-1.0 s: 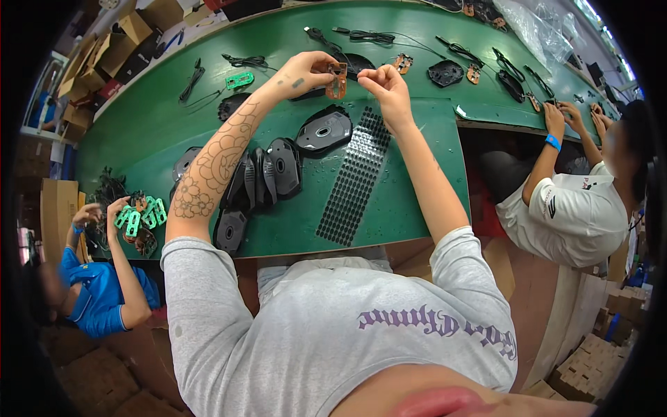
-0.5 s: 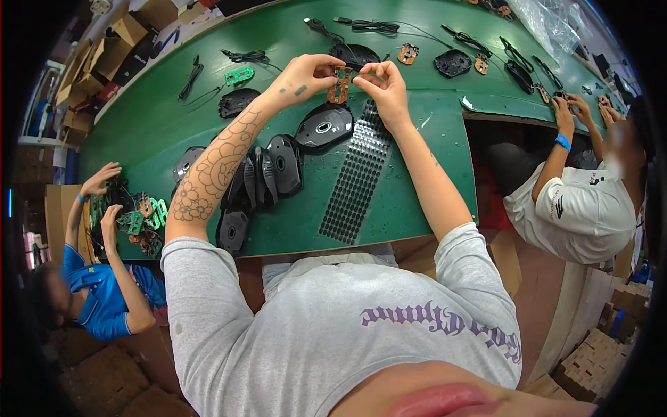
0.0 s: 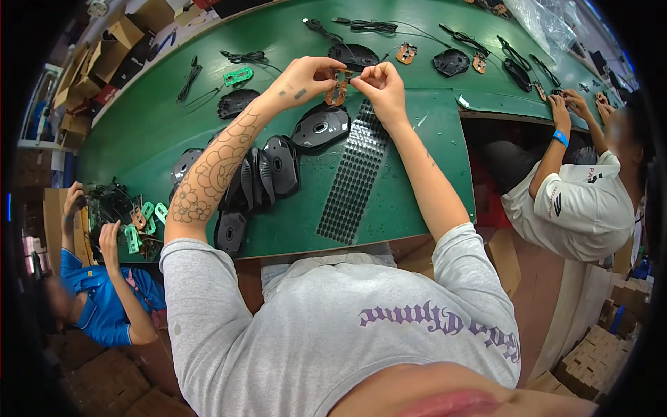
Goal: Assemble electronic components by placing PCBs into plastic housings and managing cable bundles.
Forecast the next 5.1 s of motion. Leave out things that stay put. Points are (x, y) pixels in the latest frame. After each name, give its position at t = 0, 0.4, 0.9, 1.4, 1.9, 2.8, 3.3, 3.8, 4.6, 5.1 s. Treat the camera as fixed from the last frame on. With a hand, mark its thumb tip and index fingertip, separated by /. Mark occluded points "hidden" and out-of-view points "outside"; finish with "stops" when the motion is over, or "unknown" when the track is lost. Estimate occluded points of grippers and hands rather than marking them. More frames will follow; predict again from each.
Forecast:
orange and green circuit board with black cable: (338, 88) (350, 72) (371, 70) (370, 71) (366, 68) (362, 75) (354, 75) (301, 6) (290, 49) (290, 49)
orange and green circuit board with black cable: (238, 76) (238, 76) (238, 76) (238, 76) (238, 76) (238, 76) (238, 76) (238, 76) (280, 50) (242, 51)
left hand: (331, 86)/(342, 74) (342, 81)/(354, 68) (360, 103)/(361, 99) (360, 103)/(357, 101) (351, 75)/(353, 72) (348, 66)/(346, 62) (342, 53)/(344, 58) outside (255, 59)/(251, 52) (238, 70)/(232, 68)
right hand: (355, 84)/(376, 80) (365, 79)/(382, 77) (386, 73)/(396, 70) (385, 72)/(393, 70) (385, 70)/(393, 67) (377, 74)/(385, 67) (374, 77)/(384, 67) (369, 92)/(374, 85) (397, 92)/(403, 88) (345, 98)/(346, 94)

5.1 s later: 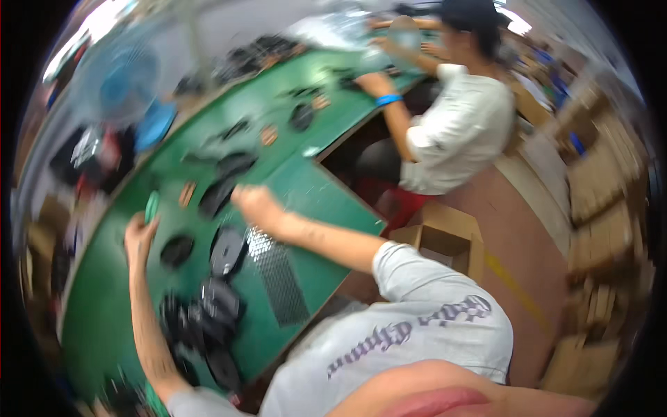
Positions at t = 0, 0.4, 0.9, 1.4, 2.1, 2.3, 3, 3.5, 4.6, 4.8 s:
orange and green circuit board with black cable: (152, 206) (171, 230) (181, 223) (201, 214) (210, 220) (210, 221) (236, 181) (236, 181) (234, 188) (235, 188)
left hand: (156, 220)/(151, 220) (181, 233)/(175, 220) (195, 219)/(191, 222) (206, 211)/(206, 215) (211, 216)/(213, 222) (211, 217)/(214, 223) (243, 207)/(242, 204) (247, 209)/(247, 207) (227, 180)/(223, 177) (228, 180)/(225, 177)
right hand: (245, 202)/(244, 198) (225, 207)/(234, 196) (220, 211)/(228, 199) (223, 205)/(236, 195) (228, 204)/(240, 193) (228, 204)/(240, 194) (255, 171)/(266, 164) stops

